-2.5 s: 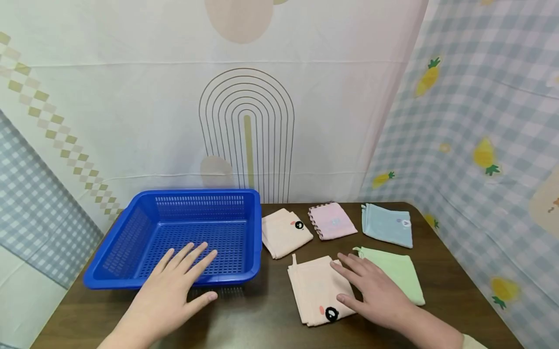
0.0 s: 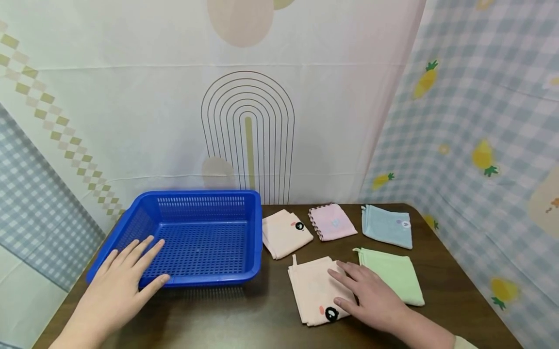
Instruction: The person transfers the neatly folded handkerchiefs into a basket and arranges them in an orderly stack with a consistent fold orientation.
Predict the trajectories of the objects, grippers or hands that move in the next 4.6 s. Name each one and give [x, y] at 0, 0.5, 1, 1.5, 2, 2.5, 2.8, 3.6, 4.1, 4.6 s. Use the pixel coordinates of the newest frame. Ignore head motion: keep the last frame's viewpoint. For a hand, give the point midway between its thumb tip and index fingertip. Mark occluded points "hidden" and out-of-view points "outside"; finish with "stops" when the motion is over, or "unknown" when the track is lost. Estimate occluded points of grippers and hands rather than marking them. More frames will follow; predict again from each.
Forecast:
left hand: [171, 257] [163, 255] [158, 254] [153, 253] stops

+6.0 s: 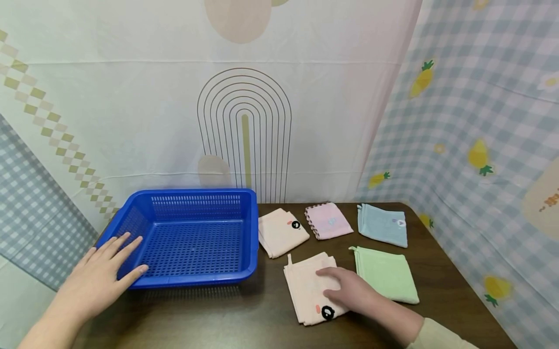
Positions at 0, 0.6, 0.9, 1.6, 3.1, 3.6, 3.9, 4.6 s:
folded cream handkerchief with black patch: [316, 287] [316, 286] [315, 285] [315, 281] [313, 260] [309, 254] [305, 251] [300, 247]
right hand: [321, 283] [320, 280] [320, 278] [320, 274] [319, 252] [316, 246] [313, 244] [308, 240]

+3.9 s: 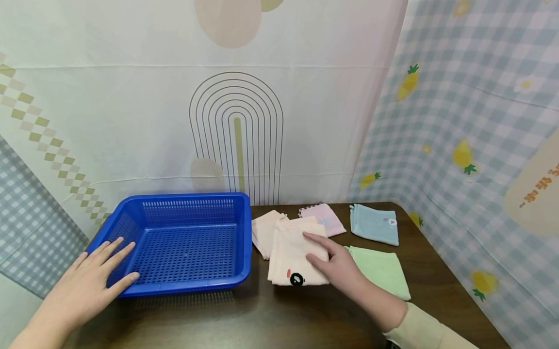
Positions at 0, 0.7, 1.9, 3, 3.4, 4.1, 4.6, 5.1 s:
folded cream handkerchief with black patch: [299, 251] [294, 247] [282, 240] [275, 236] [270, 235] [257, 236] [251, 236] [245, 236]
right hand: [306, 244] [302, 240] [291, 232] [285, 228] [279, 227] [266, 229] [260, 227] [255, 227]

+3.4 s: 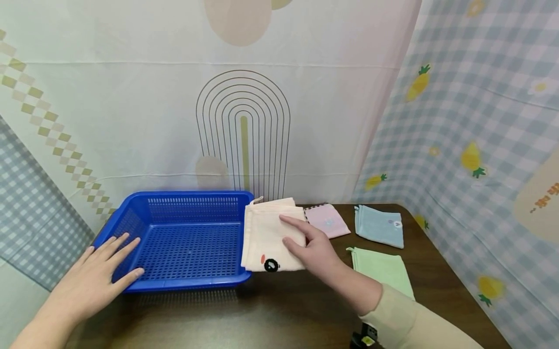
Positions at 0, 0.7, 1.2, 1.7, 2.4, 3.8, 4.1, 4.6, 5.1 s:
folded cream handkerchief with black patch: [274, 235] [261, 236] [255, 235] [249, 235] [239, 235] [221, 237] [218, 239] [214, 239] [212, 237]
right hand: [283, 227] [270, 228] [265, 227] [259, 226] [247, 225] [227, 226] [223, 229] [218, 228] [215, 227]

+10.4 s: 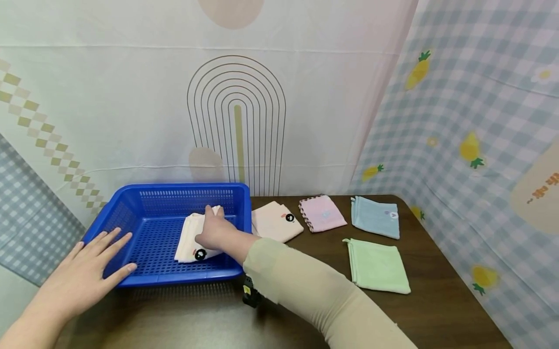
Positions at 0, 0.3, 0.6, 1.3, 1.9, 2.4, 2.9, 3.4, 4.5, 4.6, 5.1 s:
right hand: [205, 220] [207, 221] [206, 221] [197, 216] [193, 218] [195, 225] [201, 231] [210, 236] [236, 245] [238, 246] [249, 248]

